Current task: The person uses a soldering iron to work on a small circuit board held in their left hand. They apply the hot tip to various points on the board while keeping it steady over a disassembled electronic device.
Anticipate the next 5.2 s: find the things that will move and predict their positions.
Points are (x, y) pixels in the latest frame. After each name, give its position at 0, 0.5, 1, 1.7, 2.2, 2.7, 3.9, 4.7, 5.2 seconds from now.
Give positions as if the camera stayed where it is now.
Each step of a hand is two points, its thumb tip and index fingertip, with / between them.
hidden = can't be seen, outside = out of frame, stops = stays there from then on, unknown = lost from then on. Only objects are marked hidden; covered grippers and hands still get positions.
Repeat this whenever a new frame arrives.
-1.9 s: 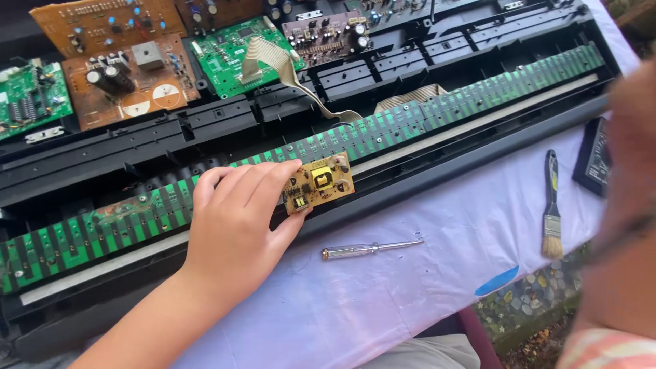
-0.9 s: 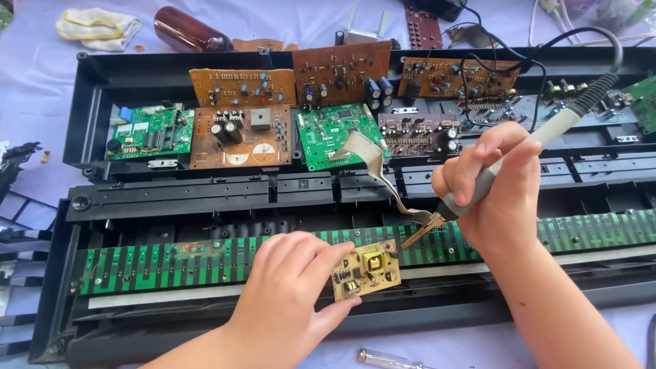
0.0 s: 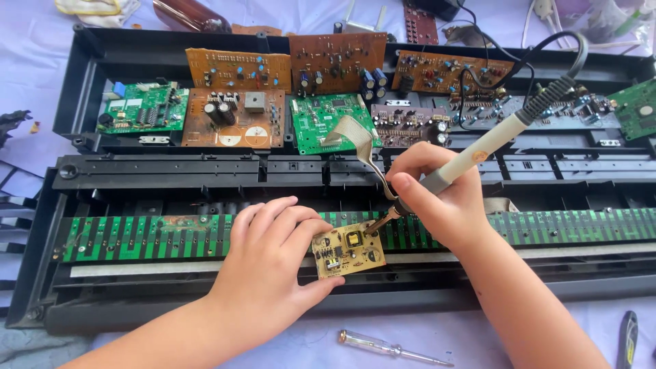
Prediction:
soldering iron with cream and grey handle: (466, 162) (467, 163) (471, 164) (461, 165) (464, 162) (464, 165) (461, 157) (448, 166) (449, 166)
right hand: (393, 177)/(391, 182) (408, 163)/(401, 183) (420, 160)/(415, 190) (415, 157)/(416, 189) (414, 157)/(416, 188) (415, 156)/(419, 188) (403, 159)/(416, 188) stops

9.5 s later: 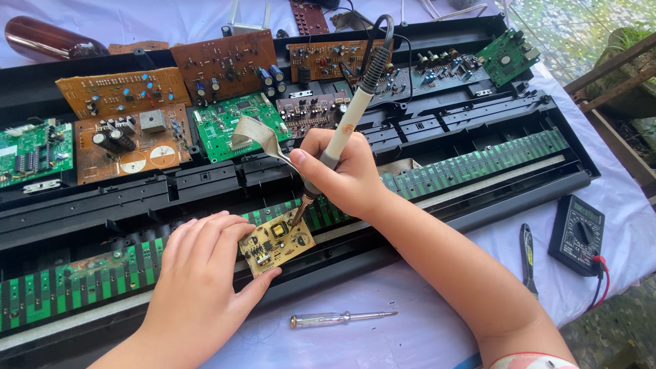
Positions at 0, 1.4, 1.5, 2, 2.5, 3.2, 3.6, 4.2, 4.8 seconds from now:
soldering iron with cream and grey handle: (338, 142) (341, 138) (341, 138) (340, 138) (342, 140) (345, 138) (357, 139) (368, 134) (355, 144)
right hand: (293, 151)/(311, 173) (294, 151)/(314, 174) (294, 151)/(313, 174) (294, 150)/(313, 173) (298, 148)/(317, 170) (306, 148)/(326, 171) (313, 146)/(328, 168) (322, 140)/(336, 164) (307, 155)/(331, 175)

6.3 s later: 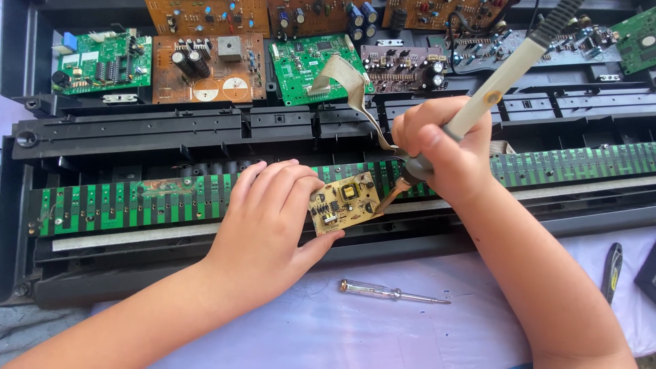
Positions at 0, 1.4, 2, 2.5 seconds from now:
soldering iron with cream and grey handle: (469, 115) (464, 122) (470, 136) (469, 126)
left hand: (339, 234)/(318, 190) (341, 235)/(317, 191) (339, 234)/(318, 188) (359, 236)/(322, 178)
right hand: (419, 126)/(422, 153) (387, 139)/(405, 155) (394, 163)/(406, 165) (415, 125)/(420, 146)

